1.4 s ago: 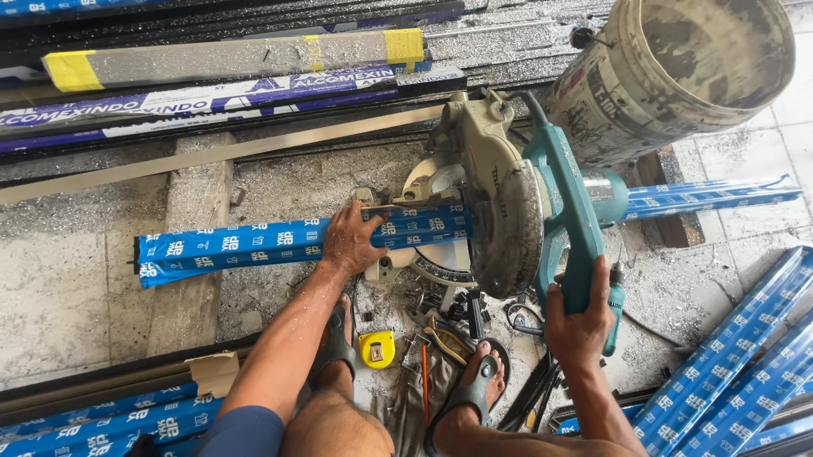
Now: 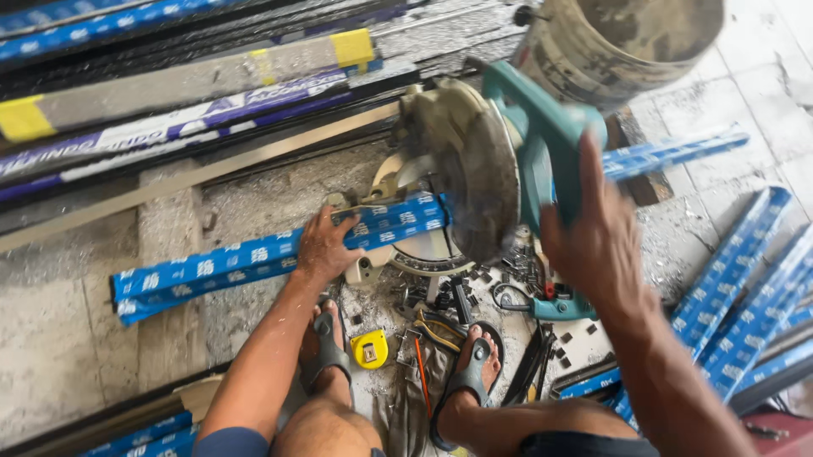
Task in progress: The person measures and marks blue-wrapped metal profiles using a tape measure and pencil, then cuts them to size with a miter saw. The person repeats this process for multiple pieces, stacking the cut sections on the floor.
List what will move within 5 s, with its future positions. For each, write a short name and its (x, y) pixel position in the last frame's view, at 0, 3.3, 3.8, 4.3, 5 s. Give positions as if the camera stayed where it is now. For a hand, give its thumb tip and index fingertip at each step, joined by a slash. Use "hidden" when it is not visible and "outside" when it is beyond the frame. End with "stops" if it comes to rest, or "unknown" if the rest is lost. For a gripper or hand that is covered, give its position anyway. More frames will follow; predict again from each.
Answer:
miter saw with teal handle: (489, 171) (477, 159) stops
short blue-wrapped profile: (280, 255) (103, 129) (131, 128) stops
left hand: (363, 260)/(358, 225) (208, 130)/(172, 122) (227, 402)/(206, 381) (203, 371)/(186, 387) (194, 310)/(187, 335)

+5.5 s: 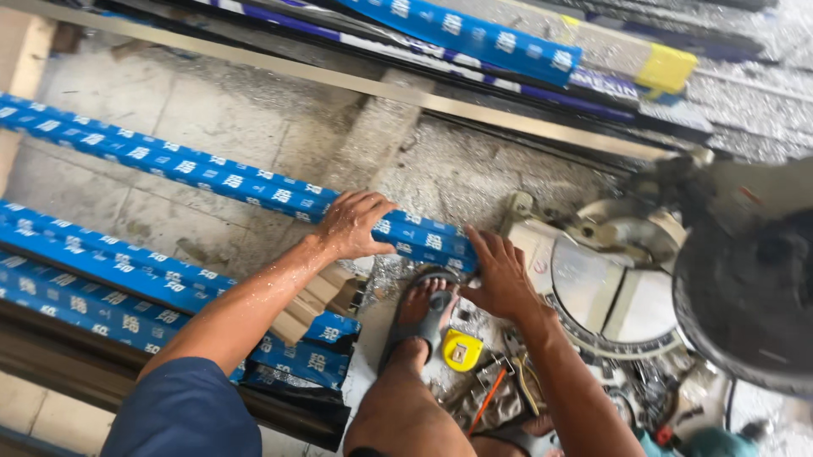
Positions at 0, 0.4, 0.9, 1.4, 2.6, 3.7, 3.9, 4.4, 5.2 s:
long blue-wrapped profile: (229, 178) (247, 180) (297, 190) (360, 222) (405, 223) (412, 215) (412, 216) (272, 201) (286, 208)
black metal profile: hidden hidden hidden hidden outside outside outside outside (717, 419)
left hand: (392, 255)/(397, 212) (405, 257)/(410, 216) (444, 273)/(436, 218) (494, 303)/(511, 253) (460, 298)/(462, 238) (437, 280)/(433, 222) (435, 281)/(435, 227) (427, 283)/(437, 239) (457, 298)/(464, 248)
right hand: (456, 299)/(469, 232) (429, 271)/(448, 223) (536, 295)/(540, 247) outside outside outside outside unknown

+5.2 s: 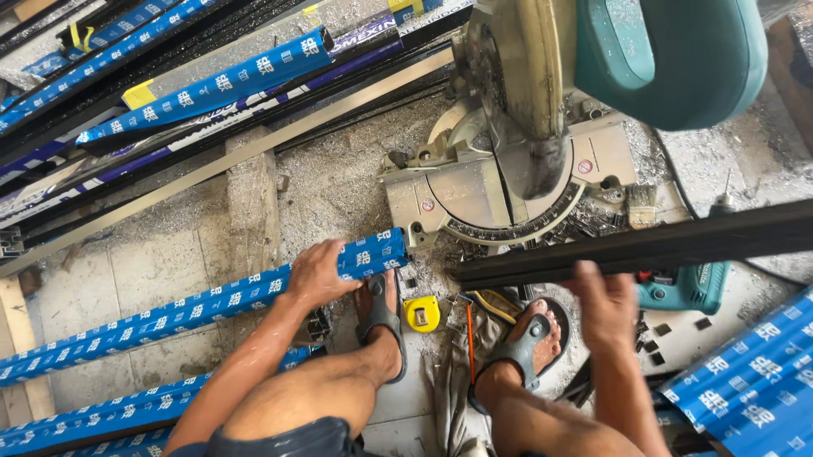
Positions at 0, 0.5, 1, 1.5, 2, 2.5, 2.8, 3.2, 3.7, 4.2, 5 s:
long blue-wrapped profile: (203, 307) (255, 300) (277, 295) (277, 297) (279, 300) (284, 303) stops
black metal profile: (635, 250) (541, 228) (523, 235) (515, 243) (509, 247) (497, 256) (491, 256) hidden hidden hidden hidden
left hand: (368, 290)/(351, 247) (408, 294)/(398, 248) (421, 298)/(409, 253) (422, 304)/(410, 256) (423, 306)/(411, 258) (423, 310)/(417, 263) (419, 311)/(416, 265) (419, 312)/(418, 265) (422, 311)/(417, 266) (417, 313)/(415, 268) (397, 322)/(392, 264)
right hand: (587, 278)/(587, 272) (440, 282)/(435, 267) (421, 301)/(411, 292) (420, 303)/(406, 294) (439, 305)/(428, 272) (418, 317)/(409, 293) (412, 316)/(403, 293) (409, 312)/(398, 304) (404, 314)/(390, 312) (408, 314)/(402, 306) (419, 308)/(418, 287)

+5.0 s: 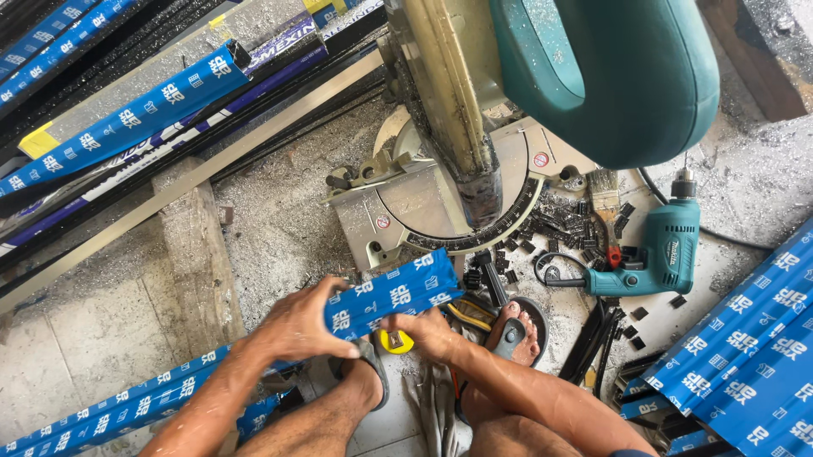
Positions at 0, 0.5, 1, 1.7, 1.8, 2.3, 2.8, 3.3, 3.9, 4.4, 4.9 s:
miter saw with teal handle: (489, 102) (489, 102) (489, 102) (489, 102) (489, 102) (489, 102) (489, 102) (489, 102) (489, 102) (489, 102) (461, 70)
long blue-wrapped profile: (226, 368) (236, 335) (233, 290) (215, 339) (211, 345) (200, 370) (221, 332) (237, 291) (224, 291) stops
paintbrush with red handle: (607, 213) (607, 213) (607, 213) (606, 186) (575, 187) (350, 225) (549, 159) (568, 173) (570, 248) (550, 273) (550, 273)
left hand: (356, 360)/(345, 293) (342, 339)/(321, 285) (288, 306)/(268, 265) (254, 356)/(240, 320) (257, 356)/(243, 319) (275, 371)/(258, 326) (272, 343)/(260, 305) (314, 283)/(306, 238) (362, 252)/(329, 212) stops
right hand: (385, 330)/(382, 305) (424, 285)/(429, 281) (490, 282)/(492, 269) (615, 229)/(619, 208) (587, 233)/(585, 209) (375, 237)/(348, 236) (571, 164)/(551, 157) (607, 180)/(581, 170) (587, 282)/(588, 260) (688, 149)/outside outside

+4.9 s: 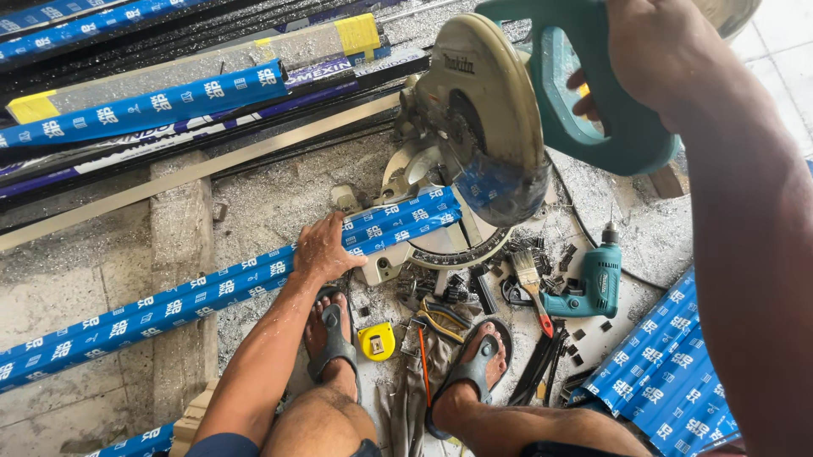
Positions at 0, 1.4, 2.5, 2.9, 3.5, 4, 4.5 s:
miter saw with teal handle: (506, 121) (497, 173) stops
right hand: outside/(586, 75) (609, 167)/(579, 193) (611, 177)/(576, 190) (608, 185)/(574, 188) (605, 198)/(575, 187) stops

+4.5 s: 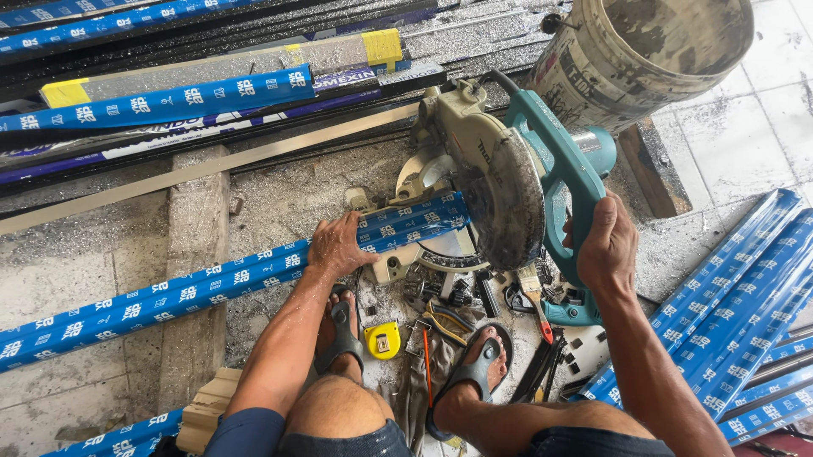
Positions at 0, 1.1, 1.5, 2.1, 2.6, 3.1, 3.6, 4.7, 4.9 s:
miter saw with teal handle: (512, 182) (510, 185) (508, 186) (507, 190) (505, 192) (503, 193) (501, 192) (528, 135) (525, 126)
long blue-wrapped profile: (234, 278) (232, 279) (230, 279) (230, 281) (227, 281) (223, 283) (215, 286) (233, 277) (238, 277)
right hand: (617, 207)/(590, 195) (613, 211)/(583, 202) (610, 219)/(576, 215) (603, 228)/(569, 228) (601, 235)/(571, 223) (600, 240)/(563, 238) (595, 244)/(555, 250) (645, 47)/(627, 66) (585, 14)/outside

